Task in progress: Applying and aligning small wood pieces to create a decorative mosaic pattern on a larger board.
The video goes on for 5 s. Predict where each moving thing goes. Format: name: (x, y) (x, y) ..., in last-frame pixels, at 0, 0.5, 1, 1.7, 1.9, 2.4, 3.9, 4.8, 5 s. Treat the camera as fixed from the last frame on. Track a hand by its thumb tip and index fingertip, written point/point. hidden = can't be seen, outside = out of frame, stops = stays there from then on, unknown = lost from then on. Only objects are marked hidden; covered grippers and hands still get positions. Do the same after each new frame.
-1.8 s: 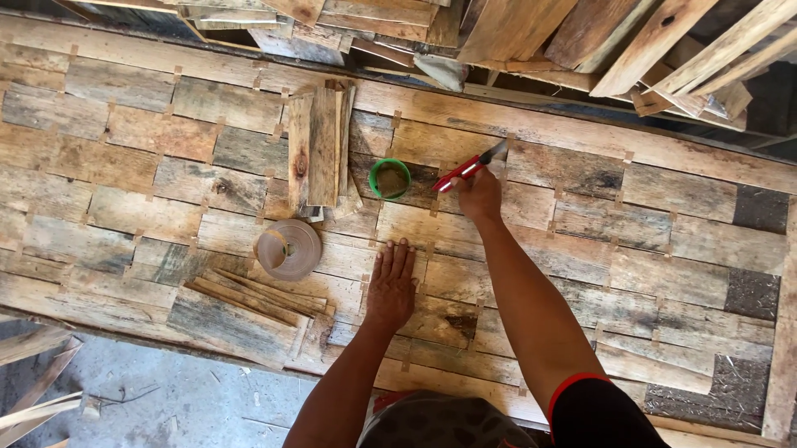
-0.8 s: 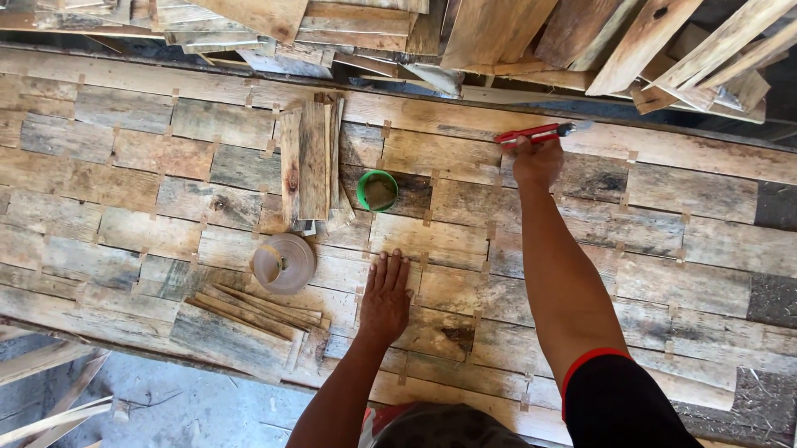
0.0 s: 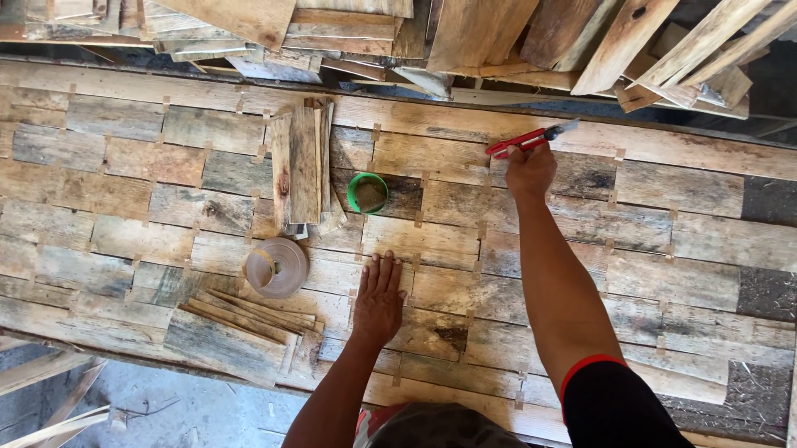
red utility knife: (529, 139) (534, 134) (531, 132) (521, 162) (523, 168) (525, 173) (522, 177) (511, 211) (510, 215)
right hand: (510, 146)/(522, 142) (517, 138)/(530, 134) (512, 141)/(525, 135) (505, 169)/(517, 167) (508, 175)/(521, 171) (504, 181)/(516, 177) (504, 183)/(517, 181) (494, 220)/(507, 218) (493, 223)/(507, 222)

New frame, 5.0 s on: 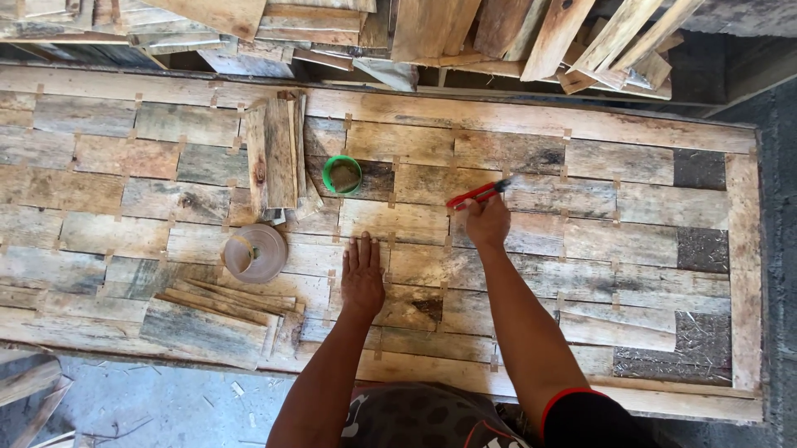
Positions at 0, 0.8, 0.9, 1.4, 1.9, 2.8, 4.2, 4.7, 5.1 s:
red utility knife: (482, 192) (484, 200) (488, 199) (491, 201) (499, 211) (488, 227) (488, 236) (488, 226) (484, 222)
left hand: (381, 268)/(373, 239) (411, 310)/(400, 279) (415, 322)/(404, 287) (419, 341)/(411, 304) (414, 338)/(412, 308) (404, 337)/(410, 305) stops
right hand: (468, 200)/(480, 199) (472, 208)/(485, 205) (475, 207)/(488, 204) (476, 208)/(488, 205) (484, 219)/(498, 215) (471, 234)/(484, 230) (472, 246)/(482, 241) (472, 235)/(485, 234) (472, 229)/(484, 225)

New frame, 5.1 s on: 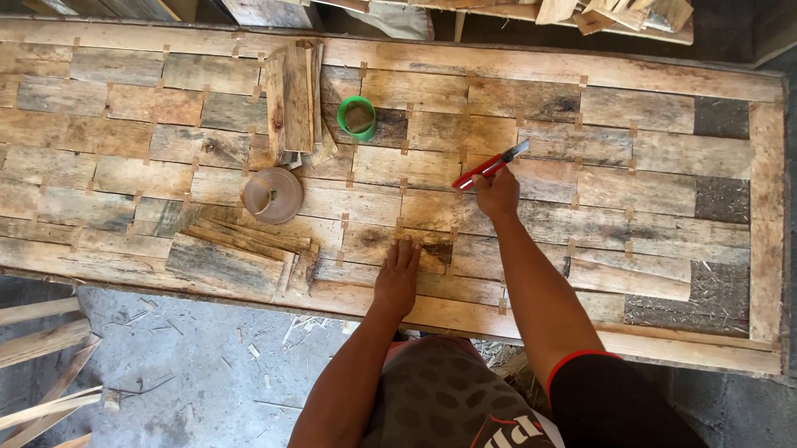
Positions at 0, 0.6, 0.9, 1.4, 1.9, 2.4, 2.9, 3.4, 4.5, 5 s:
red utility knife: (489, 167) (490, 209) (498, 211) (480, 213) (489, 218) (484, 217) (484, 212) (482, 241) (484, 251) (486, 254)
left hand: (408, 277)/(416, 242) (407, 279)/(416, 242) (404, 282)/(425, 252) (417, 288)/(422, 255) (425, 295)/(422, 256) stops
right hand: (478, 174)/(489, 171) (474, 217)/(485, 213) (480, 216)/(490, 214) (466, 220)/(478, 218) (471, 224)/(481, 221) (467, 227)/(479, 225) (470, 219)/(481, 216) (467, 247)/(477, 244) (468, 256)/(479, 257) (466, 261)/(477, 258)

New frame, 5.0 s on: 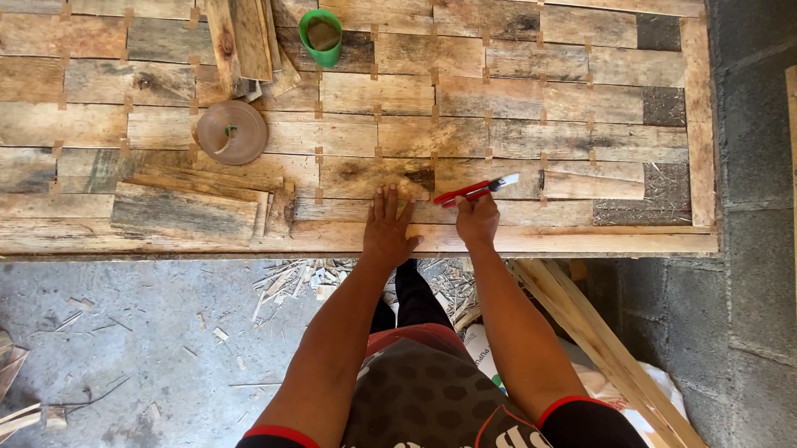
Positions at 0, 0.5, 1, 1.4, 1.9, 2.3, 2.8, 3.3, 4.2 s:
red utility knife: (474, 190) (476, 179) (500, 209) (528, 212) (524, 206) (526, 215) (529, 220) (524, 223) (531, 181)
left hand: (423, 239)/(413, 197) (425, 239)/(414, 195) (426, 240)/(416, 198) (444, 252)/(456, 223) (454, 261)/(460, 224) (454, 261)/(460, 224) (454, 262)/(461, 225) (454, 263)/(461, 226) (466, 265)/(465, 230)
right hand: (456, 200)/(465, 196) (456, 186)/(467, 185) (482, 214)/(490, 215) (510, 216)/(518, 217) (506, 209)/(515, 212) (509, 217)/(519, 219) (509, 224)/(518, 229) (507, 226)/(517, 232) (510, 188)/(520, 189)

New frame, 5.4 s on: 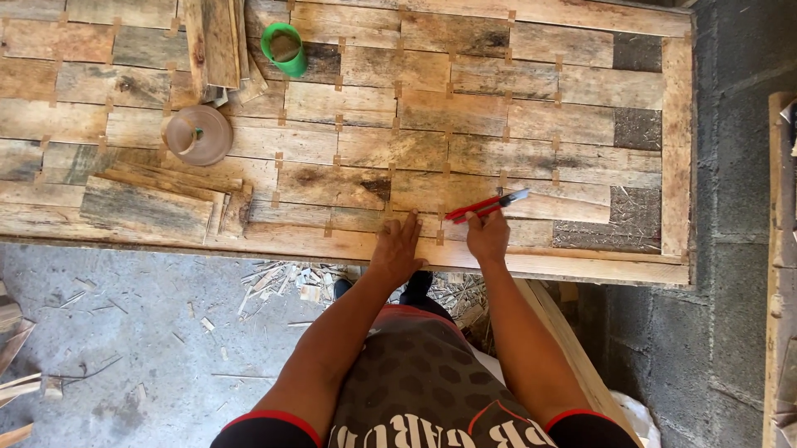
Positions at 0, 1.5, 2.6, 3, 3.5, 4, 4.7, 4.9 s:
red utility knife: (486, 207) (495, 152) (493, 154) (496, 157) (499, 114) (506, 109) (496, 124) (498, 127)
left hand: (427, 263)/(418, 219) (443, 205)/(442, 175) stops
right hand: (468, 212)/(477, 209) (480, 161)/(488, 155) (478, 164)/(484, 160) (479, 168)/(486, 164) (487, 121)/(494, 117) (488, 118)/(496, 115) (482, 137)/(492, 132) (483, 137)/(492, 132)

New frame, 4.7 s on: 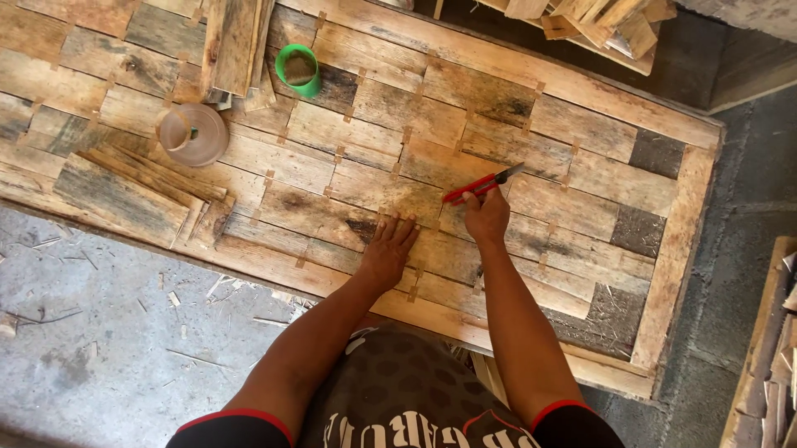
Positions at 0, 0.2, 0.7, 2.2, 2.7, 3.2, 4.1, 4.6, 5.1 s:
red utility knife: (483, 184) (484, 187) (481, 177) (494, 121) (498, 127) (494, 130) (507, 83) (507, 82) (509, 90)
left hand: (406, 256)/(417, 225) (406, 256)/(416, 225) (406, 254)/(416, 221) (439, 216)/(435, 169) (438, 216)/(435, 168) (439, 217)/(434, 167) (437, 214)/(434, 163) stops
right hand: (466, 194)/(477, 191) (467, 195)/(477, 191) (465, 184)/(475, 181) (479, 126)/(491, 125) (479, 136)/(490, 131) (476, 142)/(485, 138) (493, 89)/(503, 82) (489, 87)/(500, 86) (486, 96)/(497, 96)

